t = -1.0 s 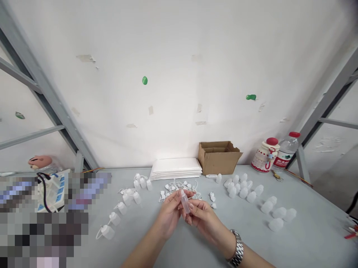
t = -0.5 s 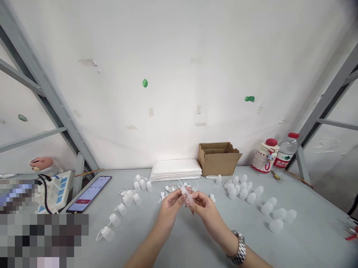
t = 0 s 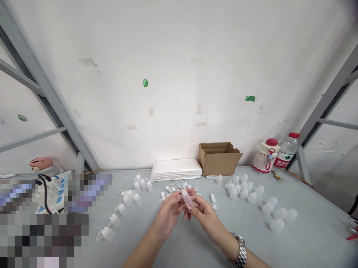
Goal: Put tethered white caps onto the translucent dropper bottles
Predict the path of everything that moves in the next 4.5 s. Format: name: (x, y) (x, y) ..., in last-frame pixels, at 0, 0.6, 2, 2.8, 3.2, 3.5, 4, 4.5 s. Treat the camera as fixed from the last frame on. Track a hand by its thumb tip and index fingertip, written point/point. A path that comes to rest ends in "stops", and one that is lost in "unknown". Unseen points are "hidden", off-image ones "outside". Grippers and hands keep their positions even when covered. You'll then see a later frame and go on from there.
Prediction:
translucent dropper bottle: (187, 199) (188, 200) (189, 199) (206, 181) (200, 186) (193, 190) (189, 195) (189, 197)
left hand: (182, 195)/(191, 189) (182, 194)/(192, 191) (194, 205)/(193, 187) (184, 199)/(187, 190) (181, 199)/(187, 195) (182, 194)/(186, 192) (184, 190)/(183, 187) (181, 190)/(183, 187)
right hand: (189, 205)/(183, 205) (188, 203)/(185, 207) (189, 207)/(184, 201) (205, 186)/(200, 187) (199, 191)/(195, 195) (193, 194)/(190, 196) (189, 200)/(189, 196) (191, 202)/(188, 197)

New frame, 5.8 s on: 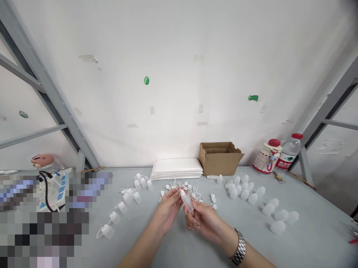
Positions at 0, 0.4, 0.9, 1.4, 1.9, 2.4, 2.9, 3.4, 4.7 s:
left hand: (180, 190)/(181, 190) (179, 189)/(179, 190) (182, 189)/(182, 191) (182, 190)/(181, 193) (182, 190)/(184, 189) (184, 190)/(186, 191) (182, 189)/(185, 189) (178, 185)/(182, 179) (176, 185)/(180, 188)
right hand: (192, 197)/(187, 213) (193, 195)/(186, 209) (190, 197)/(186, 205) (190, 197)/(184, 205) (190, 196)/(188, 208) (186, 202)/(187, 205) (186, 201)/(187, 205) (188, 202)/(186, 208) (185, 204)/(189, 210)

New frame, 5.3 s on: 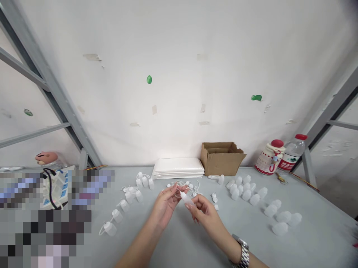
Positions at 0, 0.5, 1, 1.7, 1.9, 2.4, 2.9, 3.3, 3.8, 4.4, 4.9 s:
translucent dropper bottle: (187, 200) (186, 200) (188, 201) (187, 200) (185, 201) (182, 169) (159, 180) stops
white tethered cap: (182, 194) (182, 195) (183, 195) (183, 194) (182, 196) (181, 164) (159, 175) (156, 176) stops
left hand: (178, 185)/(182, 187) (179, 184)/(181, 186) (181, 186)/(186, 189) (181, 186)/(186, 188) (182, 186)/(186, 188) (178, 195)/(183, 185) (184, 204)/(188, 188) (184, 205)/(190, 190) (169, 189)/(169, 179) (175, 192)/(175, 189) (187, 206)/(191, 202)
right hand: (187, 203)/(192, 209) (187, 204)/(191, 210) (187, 202)/(192, 210) (187, 203)/(187, 206) (185, 204)/(184, 206) (181, 174)/(184, 176) (159, 183)/(163, 184) (157, 182)/(159, 186) (173, 181)/(170, 176) (229, 177)/(229, 175) (221, 178)/(222, 180)

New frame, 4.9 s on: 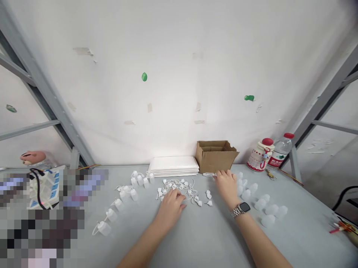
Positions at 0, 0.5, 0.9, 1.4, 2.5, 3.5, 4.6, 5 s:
translucent dropper bottle: (216, 177) (196, 197) (191, 203) (191, 197) (186, 198) (187, 200) (187, 202) (189, 204)
left hand: (182, 203)/(186, 199) (177, 199)/(178, 201) (175, 194)/(179, 188) (175, 193)/(180, 194) (183, 190)/(185, 186) (182, 196)/(188, 187) (182, 193)/(190, 190) (184, 194)/(192, 191)
right hand: (216, 175)/(217, 177) (197, 194)/(195, 192) (191, 205)/(187, 203) (191, 199)/(189, 199) (184, 202)/(183, 203) (186, 199)/(184, 211) (190, 198)/(183, 208) (191, 203)/(188, 211)

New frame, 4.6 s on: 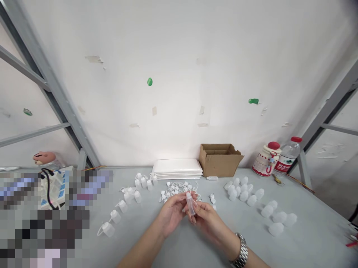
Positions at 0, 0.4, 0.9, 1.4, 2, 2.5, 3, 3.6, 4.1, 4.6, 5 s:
translucent dropper bottle: (191, 205) (193, 208) (190, 201) (190, 203) (192, 205) (203, 189) (200, 191) (198, 193) (196, 195) (193, 195) (190, 195)
white tethered cap: hidden hidden hidden hidden hidden hidden hidden (167, 192) (166, 193) (169, 185) (175, 189)
left hand: (185, 196)/(194, 194) (187, 198)/(196, 195) (187, 192)/(190, 192) (192, 198)/(195, 191) (186, 197)/(195, 192) (168, 184)/(168, 184) (168, 195)/(166, 193) (166, 192)/(167, 193) (165, 194)/(167, 194) (170, 186)/(170, 184) (177, 191)/(177, 187)
right hand: (193, 202)/(186, 212) (195, 207)/(191, 216) (190, 202)/(188, 205) (192, 201)/(191, 212) (191, 207)/(189, 211) (203, 195)/(202, 197) (202, 195)/(200, 198) (200, 196)/(196, 198) (200, 196)/(195, 199) (197, 196)/(194, 202) (195, 196)/(193, 203)

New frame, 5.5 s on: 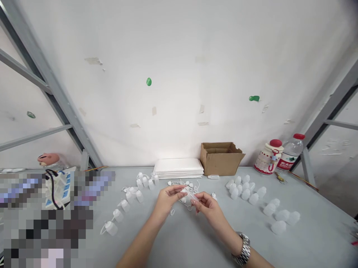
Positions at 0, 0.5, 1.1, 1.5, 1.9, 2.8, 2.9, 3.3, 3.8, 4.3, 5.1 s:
left hand: (186, 193)/(186, 188) (187, 193)/(187, 188) (188, 195)/(187, 188) (190, 199)/(188, 192) (187, 191)/(188, 190) (183, 187)/(184, 190) (185, 190)/(185, 190) (186, 191)/(188, 188) (187, 191)/(189, 194) (187, 191)/(189, 194) (186, 189)/(190, 191)
right hand: (192, 199)/(193, 201) (195, 204)/(194, 199) (198, 204)/(194, 198) (194, 204)/(195, 201) (192, 202)/(191, 203) (194, 204)/(192, 200) (194, 204)/(193, 200) (193, 199)/(192, 205) (194, 198)/(194, 209) (196, 194)/(192, 208) (197, 196)/(197, 197)

